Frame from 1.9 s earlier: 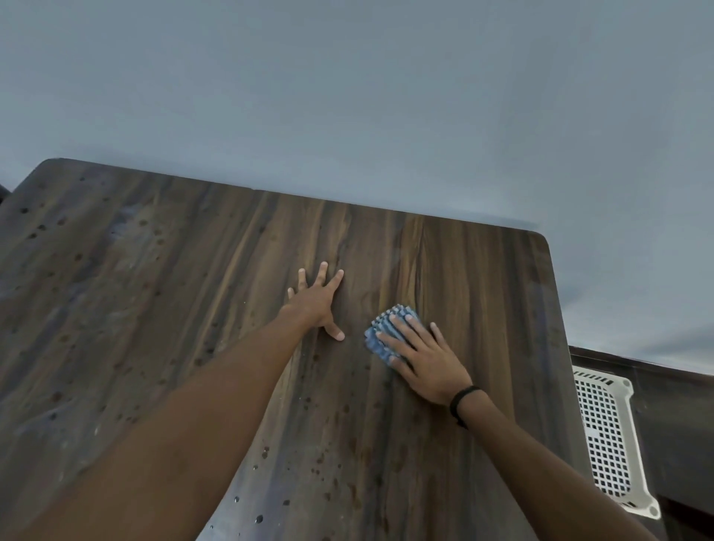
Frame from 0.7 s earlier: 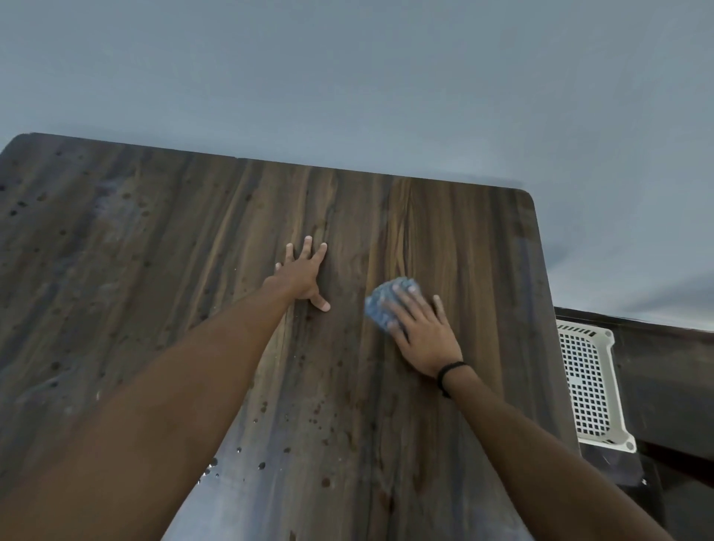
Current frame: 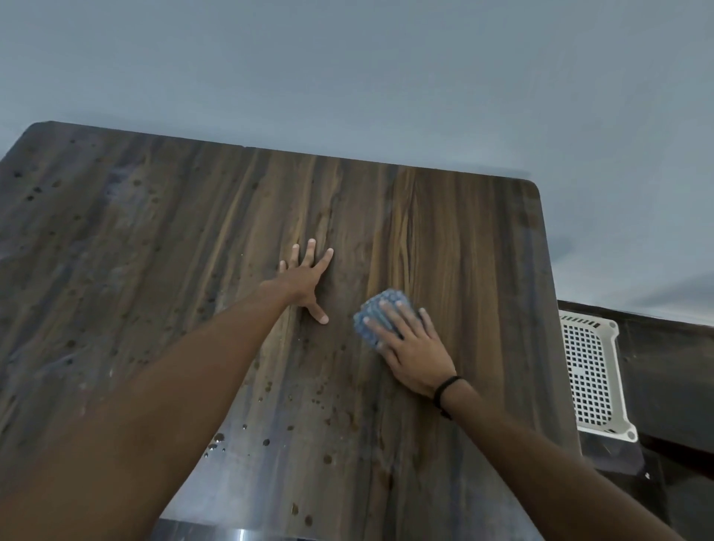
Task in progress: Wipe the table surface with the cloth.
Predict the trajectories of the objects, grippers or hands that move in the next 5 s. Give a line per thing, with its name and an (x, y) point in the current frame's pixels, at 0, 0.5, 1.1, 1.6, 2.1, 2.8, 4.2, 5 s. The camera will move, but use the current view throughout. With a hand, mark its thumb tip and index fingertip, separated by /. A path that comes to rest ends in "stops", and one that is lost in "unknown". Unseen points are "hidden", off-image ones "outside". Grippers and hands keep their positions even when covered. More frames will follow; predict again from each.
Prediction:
blue checkered cloth: (382, 318) (401, 336) (377, 358) (421, 355) (424, 370) (392, 420) (485, 386) (417, 436)
left hand: (324, 324)/(327, 249) (324, 361)/(326, 279) (327, 376)/(333, 293) (328, 374)/(333, 292) (322, 407)/(330, 316) (324, 408)/(333, 316) (320, 416)/(329, 324) (322, 418)/(329, 325)
right hand: (384, 343)/(373, 314) (395, 360)/(388, 330) (378, 387)/(367, 356) (409, 378)/(408, 346) (420, 394)/(416, 361) (404, 447)/(386, 416) (458, 398)/(472, 369) (413, 463)/(410, 425)

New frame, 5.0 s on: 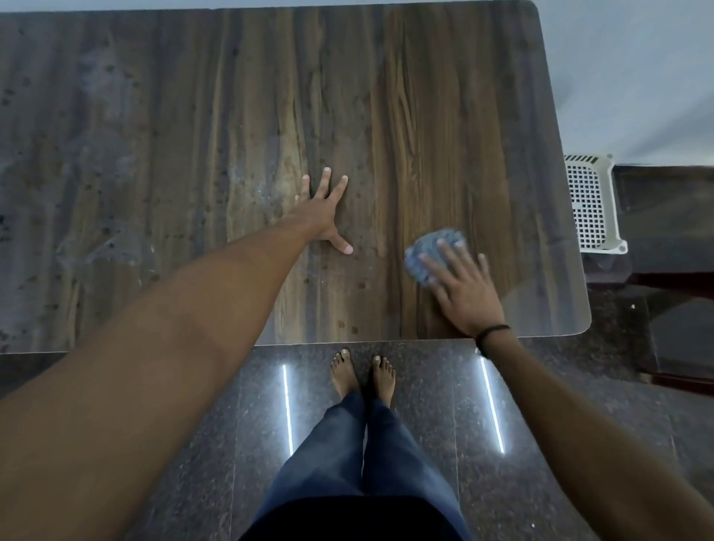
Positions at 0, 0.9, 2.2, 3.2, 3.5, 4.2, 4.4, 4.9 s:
blue checkered cloth: (435, 255) (377, 293) (376, 238) (353, 223) (348, 296) (338, 245) (343, 210) (352, 144)
left hand: (350, 256)/(342, 178) (342, 254)/(339, 179) (323, 255)/(327, 180) (302, 242)/(307, 168) (301, 243)/(308, 168) (294, 235)/(291, 160) (294, 236)/(293, 158) (293, 211)/(283, 137)
right hand: (435, 277)/(428, 248) (382, 318)/(366, 294) (386, 258)/(368, 236) (367, 243)/(344, 222) (377, 303)/(338, 299) (355, 265)/(331, 250) (360, 224)/(335, 214) (354, 166)/(341, 145)

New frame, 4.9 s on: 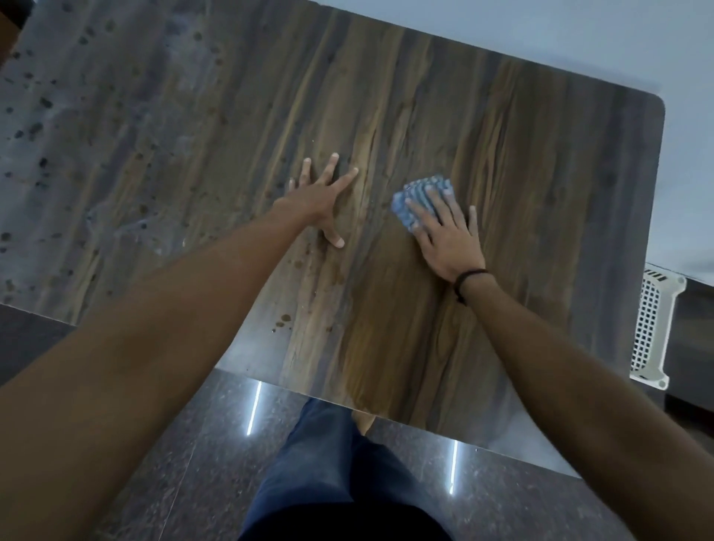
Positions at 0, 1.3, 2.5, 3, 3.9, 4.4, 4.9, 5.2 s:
blue checkered cloth: (422, 202) (452, 118) (443, 75) (493, 52) (420, 59) (416, 57) (394, 58) (411, 59)
left hand: (338, 251)/(351, 170) (361, 169)/(369, 94) (374, 140)/(374, 63) (372, 139)/(372, 63) (357, 128)/(353, 52) (335, 134)/(340, 59) stops
right hand: (417, 226)/(410, 198) (442, 138)/(441, 112) (445, 96)/(436, 75) (483, 66)/(486, 46) (413, 78)/(411, 54) (407, 77)/(406, 52) (389, 80)/(384, 56) (404, 77)/(401, 57)

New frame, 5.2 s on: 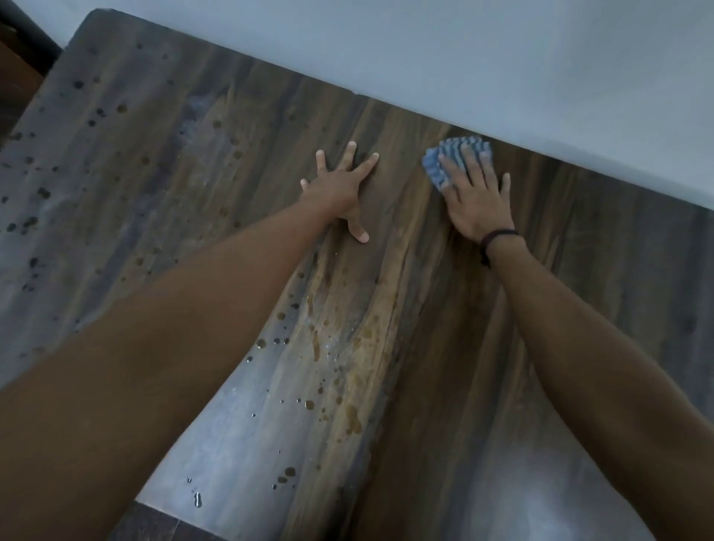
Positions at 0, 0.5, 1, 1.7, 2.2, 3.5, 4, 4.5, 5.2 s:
blue checkered cloth: (456, 163) (434, 204) (402, 249) (400, 272) (420, 246) (335, 369) (293, 476) (306, 511) (276, 507)
left hand: (363, 244)/(372, 157) (337, 280)/(340, 186) (321, 291)/(329, 197) (318, 293)/(331, 199) (317, 293)/(331, 199) (283, 362)/(302, 267) (287, 401)/(291, 302) (286, 403)/(291, 307) (289, 400)/(280, 320)
right hand: (447, 183)/(444, 158) (426, 228)/(423, 199) (398, 280)/(394, 246) (405, 301)/(393, 270) (410, 272)/(410, 243) (328, 400)/(321, 364) (298, 510)/(276, 481) (317, 540)/(290, 517) (280, 540)/(256, 513)

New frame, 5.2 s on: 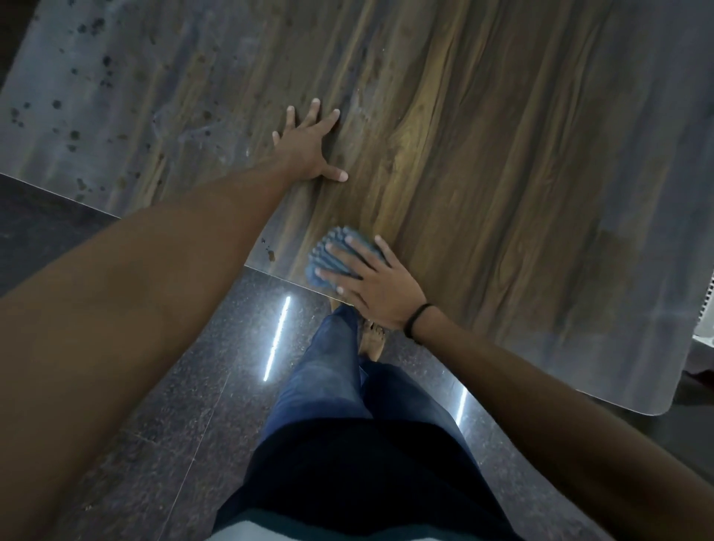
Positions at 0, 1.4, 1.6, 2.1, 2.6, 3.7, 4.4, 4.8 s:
blue checkered cloth: (338, 258) (333, 271) (354, 199) (325, 229) (346, 158) (381, 76) (414, 21) (433, 3)
left hand: (344, 181)/(334, 112) (299, 180)/(298, 102) (299, 180)/(299, 101) (311, 150)/(305, 68) (311, 149)/(311, 68) (335, 74)/outside (341, 72)/outside (344, 45)/outside
right hand: (342, 282)/(323, 262) (348, 286)/(321, 272) (352, 226)/(338, 195) (334, 254)/(309, 232) (352, 184)/(338, 160) (378, 101)/(371, 74) (407, 45)/(404, 18) (418, 22)/outside

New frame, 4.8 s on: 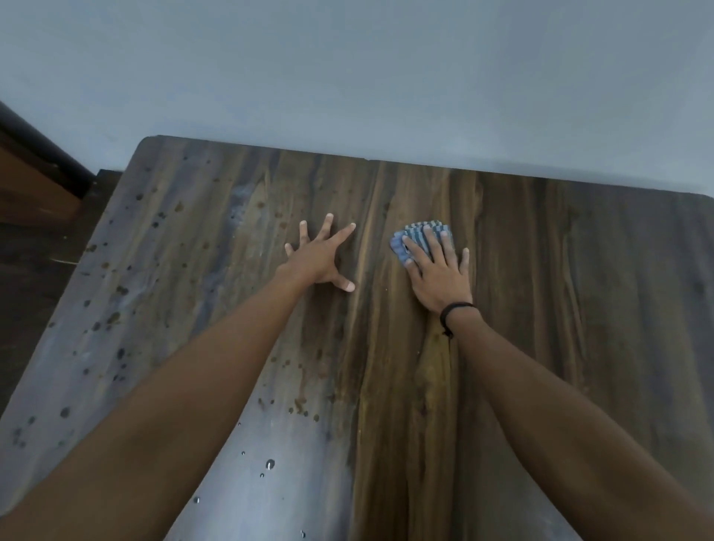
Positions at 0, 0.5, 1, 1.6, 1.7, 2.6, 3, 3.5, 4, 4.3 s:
blue checkered cloth: (421, 244) (391, 264) (396, 254) (401, 244) (397, 249) (426, 189) (413, 182) (426, 169) (381, 175) (383, 169)
left hand: (349, 292)/(350, 225) (356, 291)/(361, 224) (361, 273)/(363, 208) (358, 272)/(368, 207) (362, 267)/(370, 204) (363, 262)/(372, 192) (363, 261)/(372, 189) (367, 247)/(369, 181) (348, 243)/(338, 176) (340, 249)/(333, 183)
right hand: (411, 261)/(409, 236) (391, 287)/(383, 262) (395, 274)/(392, 246) (394, 265)/(392, 238) (400, 268)/(391, 243) (412, 206)/(415, 182) (402, 200)/(402, 177) (417, 184)/(418, 163) (373, 191)/(371, 169) (371, 185)/(370, 163)

